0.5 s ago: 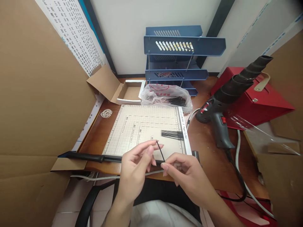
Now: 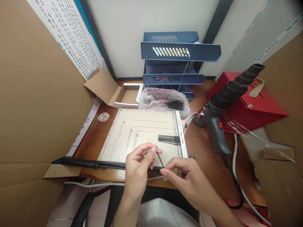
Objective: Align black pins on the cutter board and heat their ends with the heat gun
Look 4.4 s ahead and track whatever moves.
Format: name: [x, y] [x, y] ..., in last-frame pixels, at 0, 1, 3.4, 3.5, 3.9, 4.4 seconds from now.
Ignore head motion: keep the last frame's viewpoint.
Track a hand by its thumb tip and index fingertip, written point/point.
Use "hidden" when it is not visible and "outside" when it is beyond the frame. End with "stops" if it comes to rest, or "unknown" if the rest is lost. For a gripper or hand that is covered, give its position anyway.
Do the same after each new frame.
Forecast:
single black pin: [160, 160] [128, 141] [104, 132] stops
left hand: [155, 148]/[156, 149] [128, 137]/[129, 138] [175, 109]/[176, 106] stops
right hand: [160, 171]/[163, 181] [157, 163]/[156, 157] unknown

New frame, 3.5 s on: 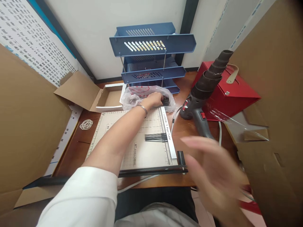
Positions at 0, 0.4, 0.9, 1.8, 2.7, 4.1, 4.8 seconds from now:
right hand: [179, 154]/[179, 141] [162, 144]/[167, 131] [168, 141]/[172, 129] [168, 135]/[166, 127] [168, 138]/[164, 127] [166, 135]/[162, 134] [166, 138]/[163, 131]

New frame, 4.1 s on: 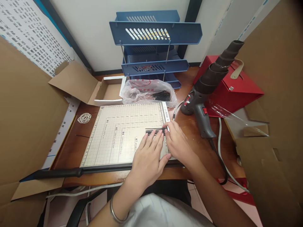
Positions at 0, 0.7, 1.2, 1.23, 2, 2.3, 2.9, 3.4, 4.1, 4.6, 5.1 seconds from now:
left hand: [170, 154]/[164, 134] [165, 142]/[162, 126] [167, 144]/[164, 128] [167, 144]/[164, 128] [168, 143]/[164, 127] [170, 143]/[165, 127] [153, 144]/[151, 127] [153, 143]/[155, 129] [154, 143]/[155, 129] [145, 142]/[146, 136] [144, 140]/[145, 141]
right hand: [168, 130]/[163, 129] [168, 133]/[164, 126] [169, 137]/[166, 127] [169, 137]/[166, 127] [170, 137]/[166, 127] [172, 137]/[171, 125] [159, 146]/[157, 129] [157, 146]/[157, 129] [199, 120]/[209, 105] [202, 121]/[203, 108] [220, 88]/[195, 83]

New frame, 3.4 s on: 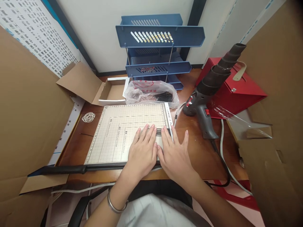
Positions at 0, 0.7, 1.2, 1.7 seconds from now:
left hand: [155, 143]/[157, 129] [157, 143]/[157, 128] [147, 141]/[149, 135] [146, 139]/[147, 140]
right hand: [159, 145]/[159, 129] [201, 121]/[211, 106] [204, 121]/[205, 109] [222, 89]/[198, 84]

